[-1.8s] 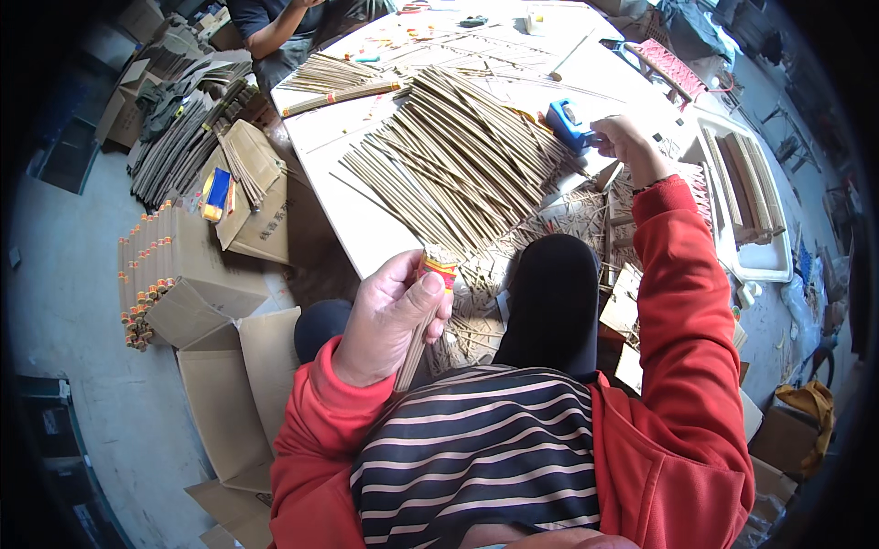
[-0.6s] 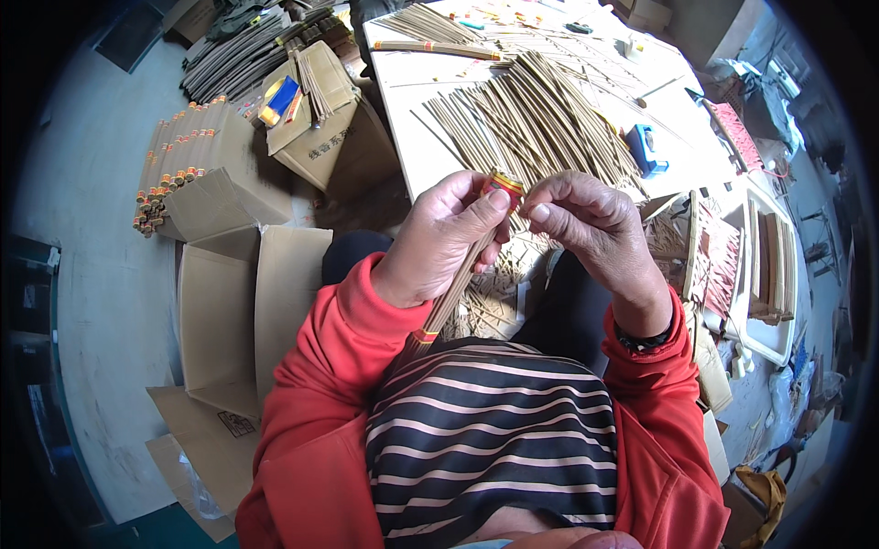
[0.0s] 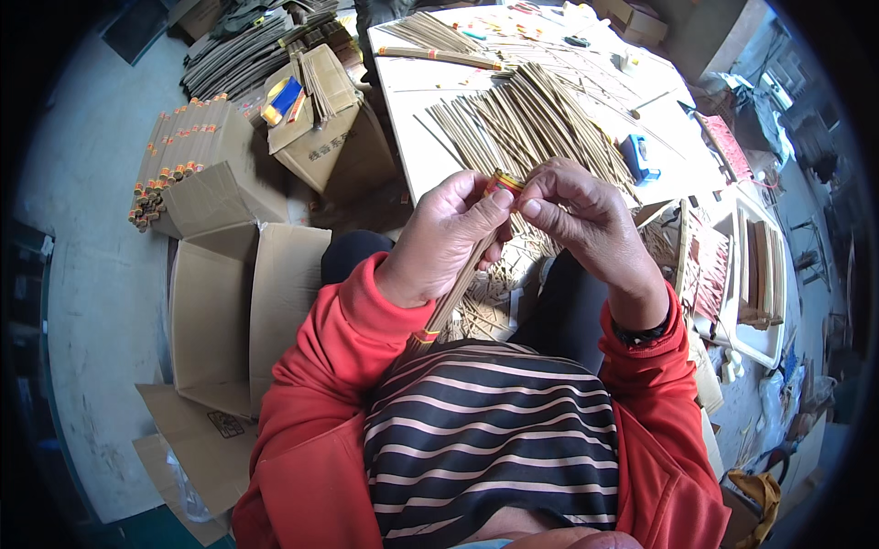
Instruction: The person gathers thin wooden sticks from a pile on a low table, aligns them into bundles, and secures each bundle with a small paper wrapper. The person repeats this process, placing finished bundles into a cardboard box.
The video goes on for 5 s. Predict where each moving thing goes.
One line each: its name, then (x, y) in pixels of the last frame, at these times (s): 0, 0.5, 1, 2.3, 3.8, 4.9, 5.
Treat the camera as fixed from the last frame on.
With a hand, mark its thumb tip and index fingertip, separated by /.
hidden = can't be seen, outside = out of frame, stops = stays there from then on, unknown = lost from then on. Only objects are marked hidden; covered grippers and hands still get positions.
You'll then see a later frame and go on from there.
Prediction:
stick bundle with red and yellow wrappers: (435, 321) (439, 322) (441, 321) (442, 322) (404, 181) (438, 183) (433, 194)
left hand: (503, 189)/(507, 200) (508, 193)/(509, 201) (509, 192)/(510, 200) (506, 193)/(509, 198) (323, 15)/outside (390, 106)/(420, 109) (425, 138)/(440, 154)
right hand: (527, 211)/(529, 211) (523, 203)/(528, 206) (520, 197)/(528, 202) (520, 198)/(529, 201) (569, 172)/(554, 170) (456, 265)/(465, 263) (446, 269)/(458, 269)

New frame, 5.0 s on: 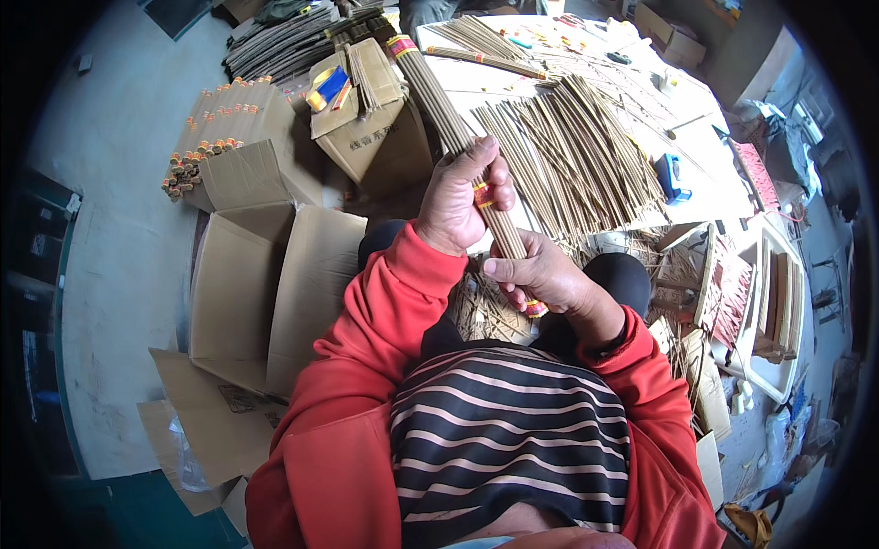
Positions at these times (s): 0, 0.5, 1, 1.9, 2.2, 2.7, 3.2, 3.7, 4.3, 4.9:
stick bundle with red and yellow wrappers: (479, 188) (454, 189) (439, 193) (407, 215) (384, 211) (236, 205) (260, 268) (340, 296) hidden hidden
left hand: (477, 133)/(489, 151) (458, 128)/(453, 162) (427, 121)/(425, 148) (418, 163)/(412, 170) (358, 159)/(380, 164) (208, 176)/(220, 179) (269, 266)/(266, 269) (348, 302)/(346, 300) (339, 298)/(338, 295) (291, 179)/(296, 172)
right hand: (484, 262)/(494, 264) (467, 264)/(482, 263) (455, 275)/(469, 274) (431, 301)/(443, 296) (410, 289)/(426, 287) (297, 263)/(316, 223) (431, 211)/(439, 208) (446, 213)/(452, 214) (451, 219)/(455, 218) (532, 204)/(565, 169)

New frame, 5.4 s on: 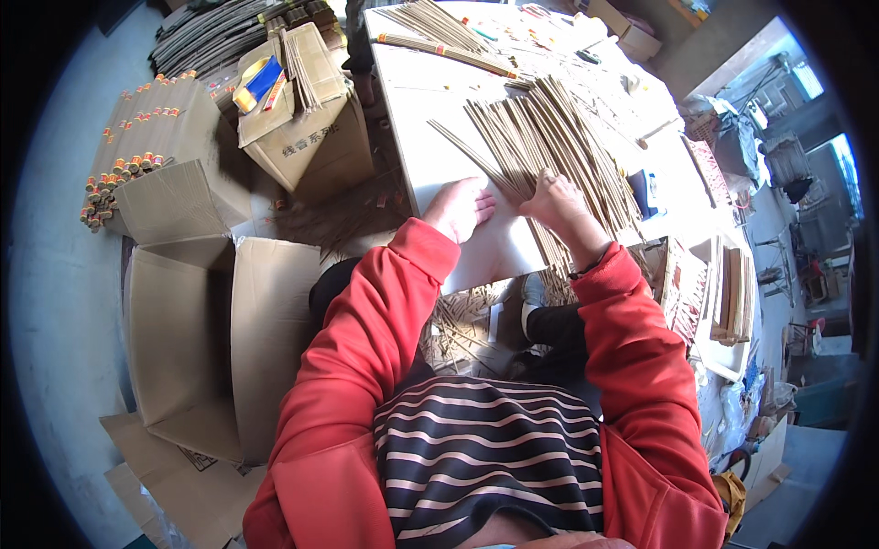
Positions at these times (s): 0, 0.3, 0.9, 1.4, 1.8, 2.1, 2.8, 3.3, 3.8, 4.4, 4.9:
bunch of unwrapped thin wooden sticks: (511, 181) (513, 183) (508, 180) (489, 180) (519, 121) (522, 134) (443, 170) (445, 237) (432, 211) (474, 217) (477, 214)
left hand: (479, 176)/(488, 186) (506, 169)/(518, 177) (501, 169)/(510, 176) (495, 136)/(498, 138) (570, 117)/(557, 91) (583, 116)/(570, 95) (401, 30)/(400, 52) (436, 163)/(431, 196) (411, 149)/(410, 172) (470, 167)/(467, 182) (473, 166)/(485, 174)
right hand: (522, 209)/(545, 183) (521, 202)/(534, 187) (522, 192)/(525, 184) (499, 222)/(503, 203) (472, 169)/(486, 138) (483, 163)/(492, 134) (477, 289)/(479, 278) (468, 326)/(475, 332) (553, 216)/(573, 207) (553, 208)/(564, 204) (554, 194)/(562, 202)

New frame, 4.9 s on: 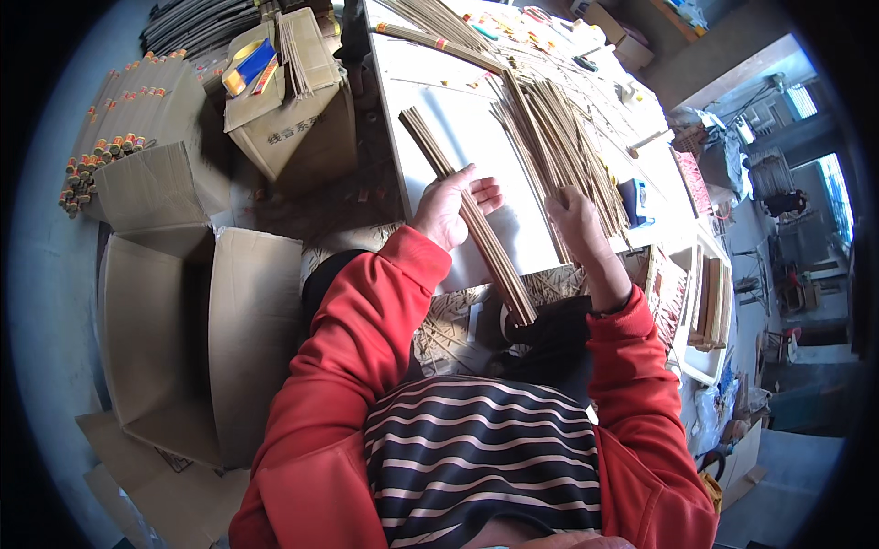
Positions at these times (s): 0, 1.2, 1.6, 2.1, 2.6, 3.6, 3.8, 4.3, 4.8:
bunch of unwrapped thin wooden sticks: (471, 214) (499, 146) (486, 133) (483, 147) (430, 227) (448, 226) (448, 239) (445, 225) (438, 230)
left hand: (471, 165)/(482, 174) (522, 141)/(518, 134) (516, 121)/(507, 115) (508, 131)/(499, 131) (414, 156)/(413, 169) (443, 173)/(438, 181) (444, 162)/(441, 175) (449, 167)/(447, 174) (419, 150)/(417, 164)
right hand: (549, 199)/(556, 207) (548, 267)/(539, 260) (531, 269)/(525, 263) (525, 264)/(530, 238) (430, 299)/(431, 291) (454, 294)/(465, 286) (451, 295)/(456, 292) (462, 296)/(472, 289) (463, 299)/(472, 294)

